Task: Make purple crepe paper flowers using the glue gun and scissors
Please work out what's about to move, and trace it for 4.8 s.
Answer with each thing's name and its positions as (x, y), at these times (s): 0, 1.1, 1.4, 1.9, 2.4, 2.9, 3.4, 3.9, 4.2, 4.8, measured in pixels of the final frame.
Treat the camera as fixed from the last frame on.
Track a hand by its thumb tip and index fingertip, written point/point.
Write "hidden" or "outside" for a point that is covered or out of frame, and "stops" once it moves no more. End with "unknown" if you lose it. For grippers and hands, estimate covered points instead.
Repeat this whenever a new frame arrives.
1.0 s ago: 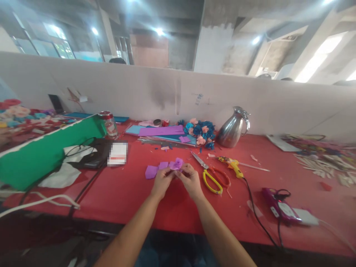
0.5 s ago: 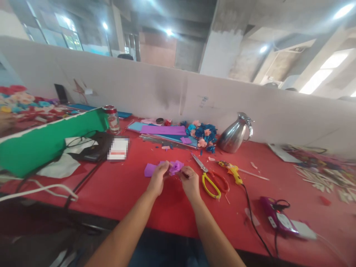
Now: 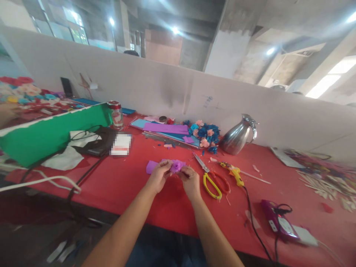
left hand: (173, 163)/(172, 167) (177, 166)/(178, 164) (177, 167)/(179, 169) (176, 167)/(179, 169) (174, 167)/(177, 166) (174, 167)/(176, 170) (174, 169)/(178, 170) (176, 168)/(178, 172) (175, 168)/(180, 169) (175, 167)/(177, 170)
right hand: (178, 170)/(175, 173) (182, 169)/(183, 166) (184, 169)/(187, 164) (184, 169)/(182, 170) (183, 172)/(179, 172) (179, 170)/(180, 168) (182, 173)/(177, 169) (183, 172)/(178, 167) (182, 174)/(176, 170) (181, 169)/(181, 171)

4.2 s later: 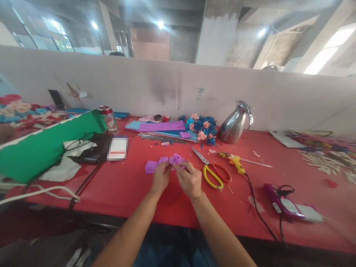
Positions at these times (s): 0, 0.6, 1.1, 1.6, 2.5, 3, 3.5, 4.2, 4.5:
right hand: (180, 170)/(173, 166) (177, 165)/(178, 167) (179, 165)/(180, 167) (181, 163)/(181, 166) (176, 167)/(178, 169) (173, 169)/(176, 170) (177, 166)/(178, 169) stops

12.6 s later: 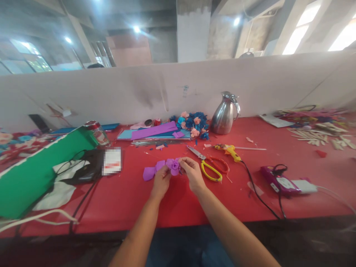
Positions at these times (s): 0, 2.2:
purple crepe paper flower: (174, 166) (151, 163)
left hand: (174, 170)/(178, 166) (161, 165)/(161, 167)
right hand: (179, 161)/(179, 165) (170, 170)/(169, 169)

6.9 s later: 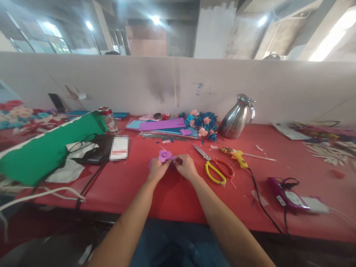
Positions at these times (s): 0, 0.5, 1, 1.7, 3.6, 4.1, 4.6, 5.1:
purple crepe paper flower: hidden hidden hidden (132, 156) (177, 158) (178, 158) stops
yellow hot glue gun: (238, 156) (238, 156) (238, 156) (238, 156) hidden (228, 158) (210, 173) (209, 174)
purple crepe paper petal: (174, 158) (174, 158) (165, 156) (150, 153) (187, 177) (187, 174) stops

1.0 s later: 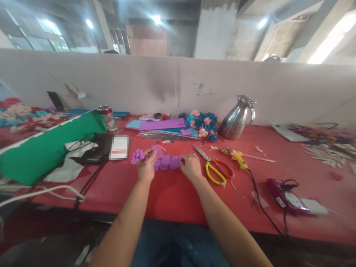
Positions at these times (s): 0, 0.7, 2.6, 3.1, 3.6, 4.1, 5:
purple crepe paper flower: hidden (133, 156) (177, 159) (179, 158) (180, 158) stops
yellow hot glue gun: (238, 157) (238, 157) hidden (230, 159) (211, 174) (210, 175) (213, 170)
purple crepe paper petal: (166, 156) (150, 153) (187, 178) (188, 174) (188, 175) (188, 173) (190, 176)

